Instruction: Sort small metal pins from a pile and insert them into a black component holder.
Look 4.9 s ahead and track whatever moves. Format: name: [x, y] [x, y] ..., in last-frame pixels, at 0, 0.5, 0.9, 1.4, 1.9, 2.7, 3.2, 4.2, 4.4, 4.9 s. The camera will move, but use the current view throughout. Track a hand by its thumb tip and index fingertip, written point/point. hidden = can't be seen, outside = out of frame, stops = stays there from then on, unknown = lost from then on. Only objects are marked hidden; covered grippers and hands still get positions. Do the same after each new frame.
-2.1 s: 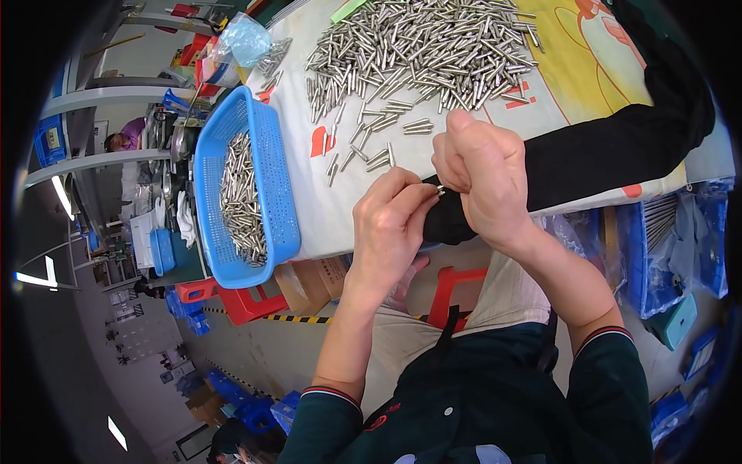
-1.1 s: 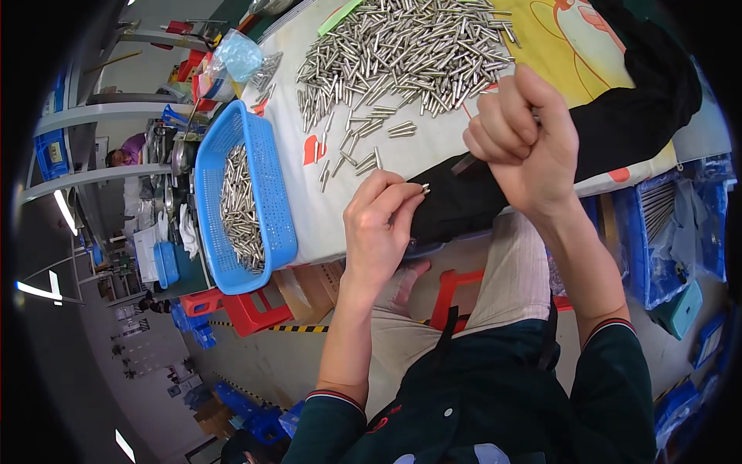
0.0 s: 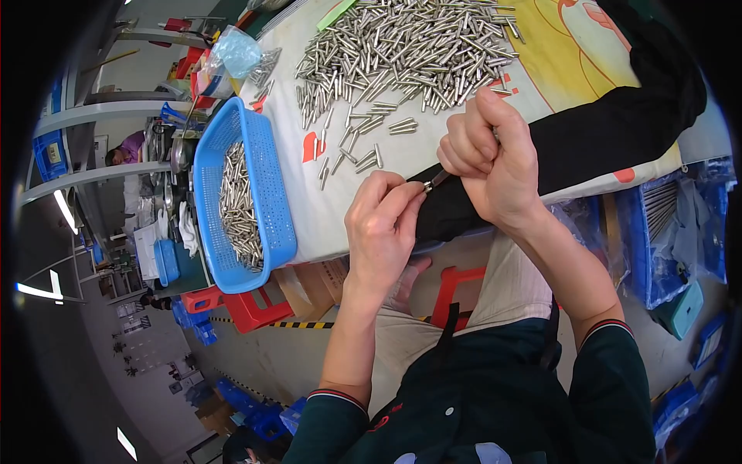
flat metal scraper tool: hidden [437, 179] [429, 180] [439, 179] [451, 187] [442, 189] [432, 190] [466, 168] stops
left hand: [413, 197]/[413, 189] [415, 198]/[413, 189] [416, 197]/[415, 190] [412, 193]/[411, 186] [411, 191]/[410, 185] [413, 192]/[413, 185] [414, 193]/[412, 187] [405, 184]/[402, 180] [364, 154]/[358, 151] [444, 109]/[433, 101]

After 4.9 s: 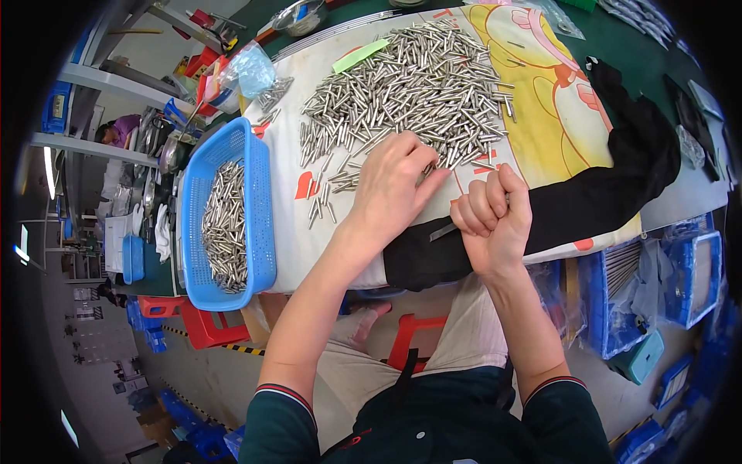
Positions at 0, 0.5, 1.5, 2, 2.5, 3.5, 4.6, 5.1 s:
flat metal scraper tool: [443, 231] [444, 232] [444, 232] [443, 232] [441, 231] [428, 240] [440, 231] [447, 228]
silver metal pin: hidden hidden hidden [428, 172] [406, 182] [407, 243] stops
left hand: [434, 174]/[426, 165] [404, 172]/[405, 162] [409, 172]/[407, 166] [412, 173]/[414, 167] [405, 187]/[402, 182] [390, 248]/[391, 243] [390, 249]/[390, 243] [389, 247]/[383, 243]
right hand: [505, 164]/[500, 211] [505, 167]/[499, 214] [503, 167]/[498, 213] [503, 166]/[497, 213] [502, 162]/[495, 208] [484, 175]/[474, 231] [493, 156]/[496, 206] [505, 157]/[505, 201]

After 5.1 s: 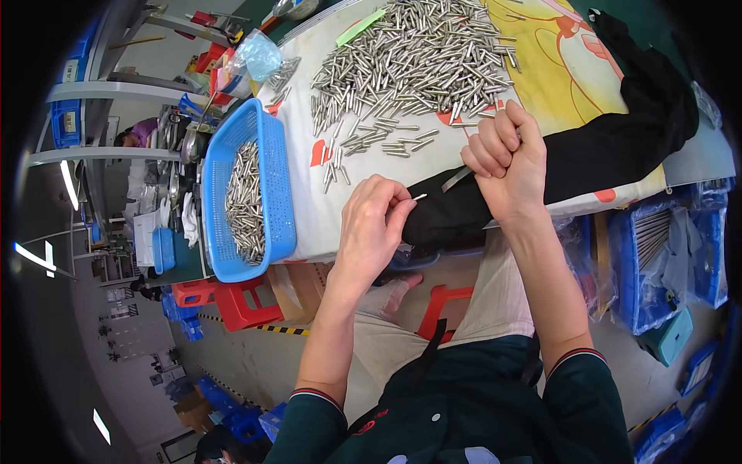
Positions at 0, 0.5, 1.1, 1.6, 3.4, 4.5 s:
flat metal scraper tool: [457, 179] hidden hidden [456, 180] [456, 179] [435, 196]
silver metal pin: hidden hidden [425, 144] [404, 166] hidden hidden
silver metal pin: hidden hidden hidden hidden [397, 156] [423, 206]
left hand: [403, 204]/[397, 200] [385, 166]/[381, 161] [418, 152]/[420, 144] [396, 168]/[394, 160] [391, 162]/[388, 155] [407, 212]/[407, 209]

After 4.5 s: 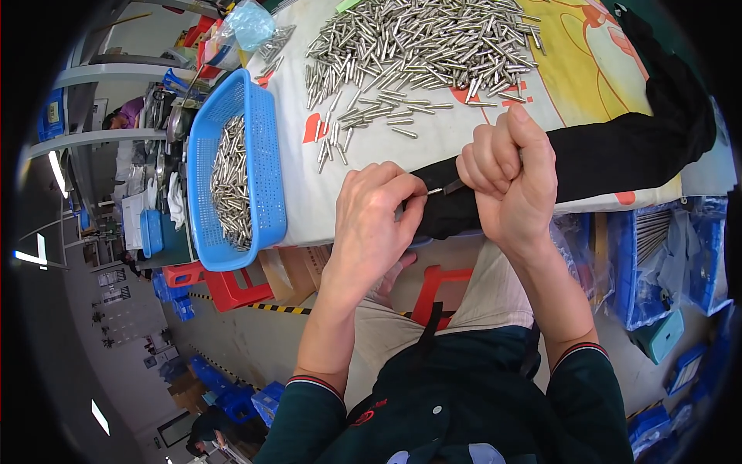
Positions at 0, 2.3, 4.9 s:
flat metal scraper tool: [453, 186] [461, 164] [460, 165]
left hand: [413, 199]/[413, 195] [405, 141]/[398, 123] [420, 110]/[423, 101]
right hand: [515, 106]/[511, 174] [527, 87]/[526, 136] [523, 90]/[524, 137]

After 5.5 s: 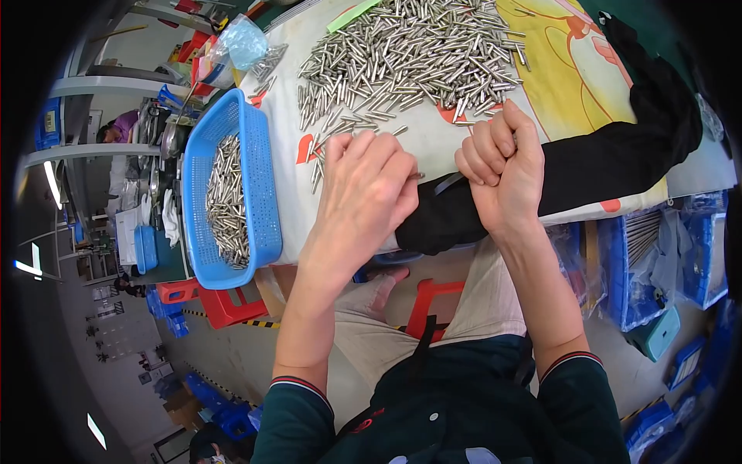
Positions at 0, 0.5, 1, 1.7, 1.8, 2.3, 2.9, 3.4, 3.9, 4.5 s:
flat metal scraper tool: [449, 182] [446, 193] [434, 195] [425, 198] [423, 199] [432, 201] [429, 205] [426, 207] [448, 185] [440, 195]
small bunch of silver pins: [419, 176] [418, 207] [420, 206] [421, 206] [421, 206] [420, 204] [421, 205] [423, 205] [419, 204] [417, 198]
left hand: [398, 178]/[402, 177] [404, 214]/[406, 205] [405, 215]/[408, 206] [404, 215]/[408, 204] [404, 216]/[408, 205] [407, 213]/[406, 209] [405, 212]/[407, 205] [408, 215]/[407, 210] [406, 211]/[407, 207] [402, 207]/[403, 200]
right hand: [507, 104]/[510, 152] [514, 113]/[514, 170] [489, 111]/[489, 179] [468, 113]/[467, 177] [456, 118]/[457, 183] [477, 115]/[479, 183] unknown

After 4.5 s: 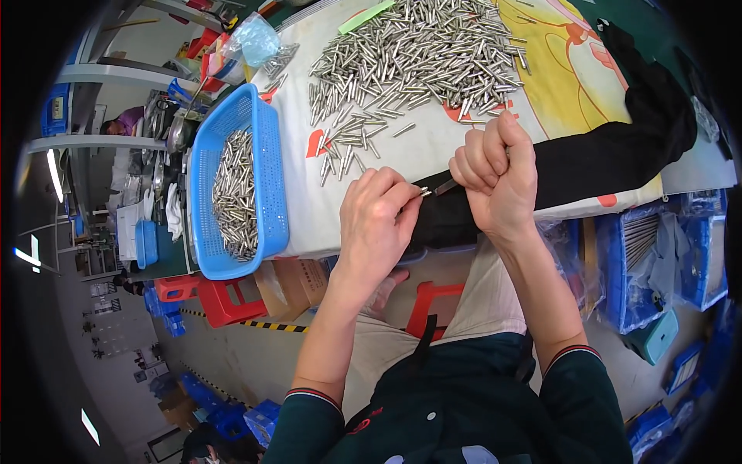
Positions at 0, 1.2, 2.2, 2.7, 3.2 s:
flat metal scraper tool: [446, 186] [430, 189] [450, 179] stops
left hand: [409, 201]/[410, 193] [412, 201]/[410, 198] [416, 110]/[413, 105] [414, 117]/[414, 110] [412, 124]/[411, 116]
right hand: [505, 111]/[502, 169] [450, 118]/[458, 175] [513, 114]/[508, 161] stops

